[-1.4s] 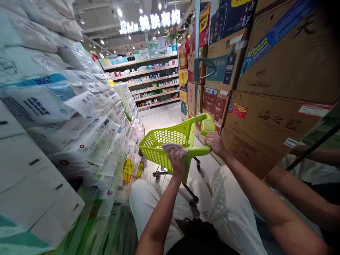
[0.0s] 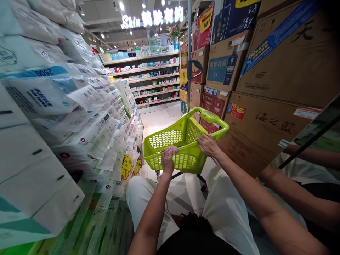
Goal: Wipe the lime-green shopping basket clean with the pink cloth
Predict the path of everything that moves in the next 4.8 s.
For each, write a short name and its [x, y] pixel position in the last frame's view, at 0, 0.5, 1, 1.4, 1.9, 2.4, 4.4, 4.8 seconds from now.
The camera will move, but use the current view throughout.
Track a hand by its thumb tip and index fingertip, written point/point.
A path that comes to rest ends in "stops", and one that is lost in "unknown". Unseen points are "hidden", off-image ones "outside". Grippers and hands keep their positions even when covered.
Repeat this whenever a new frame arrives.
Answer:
pink cloth: [171, 150] [171, 150] [171, 150] [148, 157] [171, 157] [189, 151] [159, 161] [151, 162]
left hand: [169, 158]/[173, 149] [169, 159]/[173, 148] [171, 159]/[174, 149] [152, 162]/[145, 156] [171, 160]/[170, 152] [190, 157]/[194, 149] [159, 161]/[160, 158] [152, 164]/[150, 159]
right hand: [199, 145]/[197, 142] [199, 146]/[197, 143] [200, 147]/[198, 143] [204, 147]/[201, 142] [209, 140]/[208, 142] stops

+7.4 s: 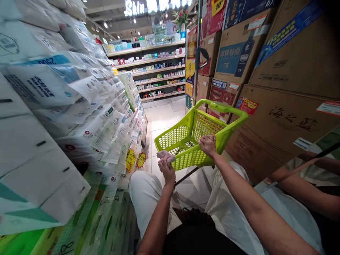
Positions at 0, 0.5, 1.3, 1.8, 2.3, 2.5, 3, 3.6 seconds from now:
pink cloth: [166, 157] [168, 156] [173, 170] [166, 161] [167, 160] [158, 151] [155, 149] [159, 149]
left hand: [167, 161]/[166, 156] [166, 160]/[169, 154] [165, 170]/[168, 165] [163, 165]/[163, 156] [169, 157]/[164, 154] [164, 151]/[159, 148] [156, 146]/[154, 147] [158, 149]/[156, 150]
right hand: [198, 141]/[199, 144] [183, 150]/[184, 152] [191, 149]/[192, 155] stops

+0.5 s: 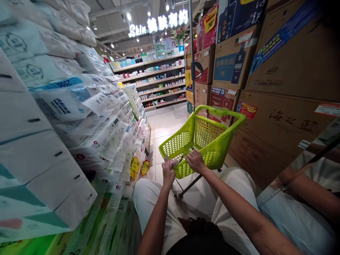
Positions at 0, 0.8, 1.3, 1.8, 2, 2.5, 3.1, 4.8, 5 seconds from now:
pink cloth: [172, 163] [177, 177] [170, 168] [170, 167] [162, 158] [159, 156] [162, 156] [174, 171] [176, 178]
left hand: [170, 167]/[172, 161] [169, 177]/[172, 171] [167, 172]/[167, 162] [172, 164]/[168, 160] [167, 157]/[162, 155] [160, 153]/[157, 154] [162, 156]/[160, 157] [176, 170]/[173, 171] [176, 174]/[176, 178]
right hand: [186, 156]/[187, 158] [194, 155]/[196, 161] stops

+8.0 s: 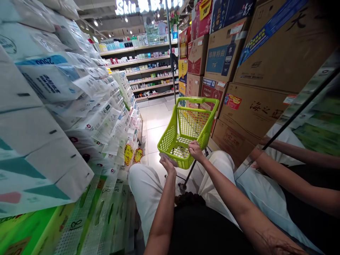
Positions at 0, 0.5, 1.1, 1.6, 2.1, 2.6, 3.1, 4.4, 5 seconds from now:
lime-green wheeled shopping basket cart: [186, 135] [186, 134] [186, 133] [185, 133] [185, 134] [184, 134] [182, 131] [175, 131] [176, 129]
pink cloth: [168, 159] [164, 155] [168, 156] [168, 151] [170, 144] [167, 138] [173, 139] [163, 132] [165, 133]
left hand: [163, 155]/[163, 158] [160, 154]/[162, 155] [165, 154]/[166, 156] [169, 150]/[167, 150] [173, 145]/[171, 143] [170, 139]/[168, 138] [175, 139]/[171, 137] [167, 133]/[166, 131] [164, 132]/[164, 129]
right hand: [190, 148]/[191, 152] [196, 147]/[197, 151] [185, 154]/[188, 159] [190, 154]/[192, 159] [195, 154]/[198, 159] [185, 158]/[187, 162] [188, 154]/[187, 157] [198, 146]/[199, 151] [181, 144]/[180, 143]

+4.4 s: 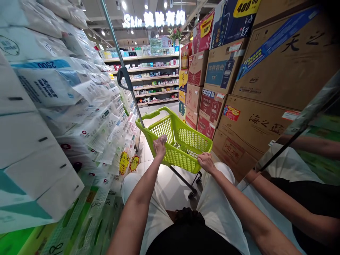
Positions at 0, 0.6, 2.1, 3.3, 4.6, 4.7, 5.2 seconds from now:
pink cloth: [162, 140] [164, 142] [152, 142] [174, 150] [187, 160] [193, 163] [184, 164]
left hand: [166, 142]/[165, 139] [163, 141]/[164, 138] [151, 143]/[149, 138] [176, 150]/[174, 147] [188, 162]/[190, 157] [192, 166]/[196, 163] [179, 162]/[179, 160]
right hand: [198, 157]/[198, 162] [180, 154]/[179, 153] [181, 148]/[183, 151] [192, 138]/[181, 142] [197, 139]/[189, 145] unknown

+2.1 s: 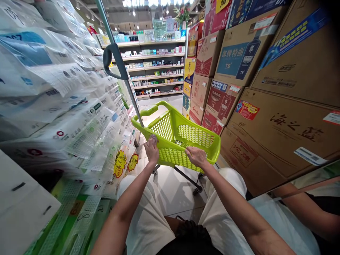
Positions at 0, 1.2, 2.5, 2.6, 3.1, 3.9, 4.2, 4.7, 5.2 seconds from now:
pink cloth: [152, 140] [177, 150] [192, 163] [199, 167] [187, 167] [174, 156] [164, 145] [164, 151] [156, 145]
left hand: [151, 142]/[149, 136] [179, 152]/[177, 147] [192, 166]/[195, 160] [197, 171]/[202, 168] [182, 164]/[182, 162] [172, 155]/[169, 152] [164, 146]/[161, 146] [160, 147]/[157, 146] [153, 142]/[151, 141]
right hand: [186, 150]/[187, 153] [198, 138]/[186, 142] [204, 139]/[194, 145] unknown

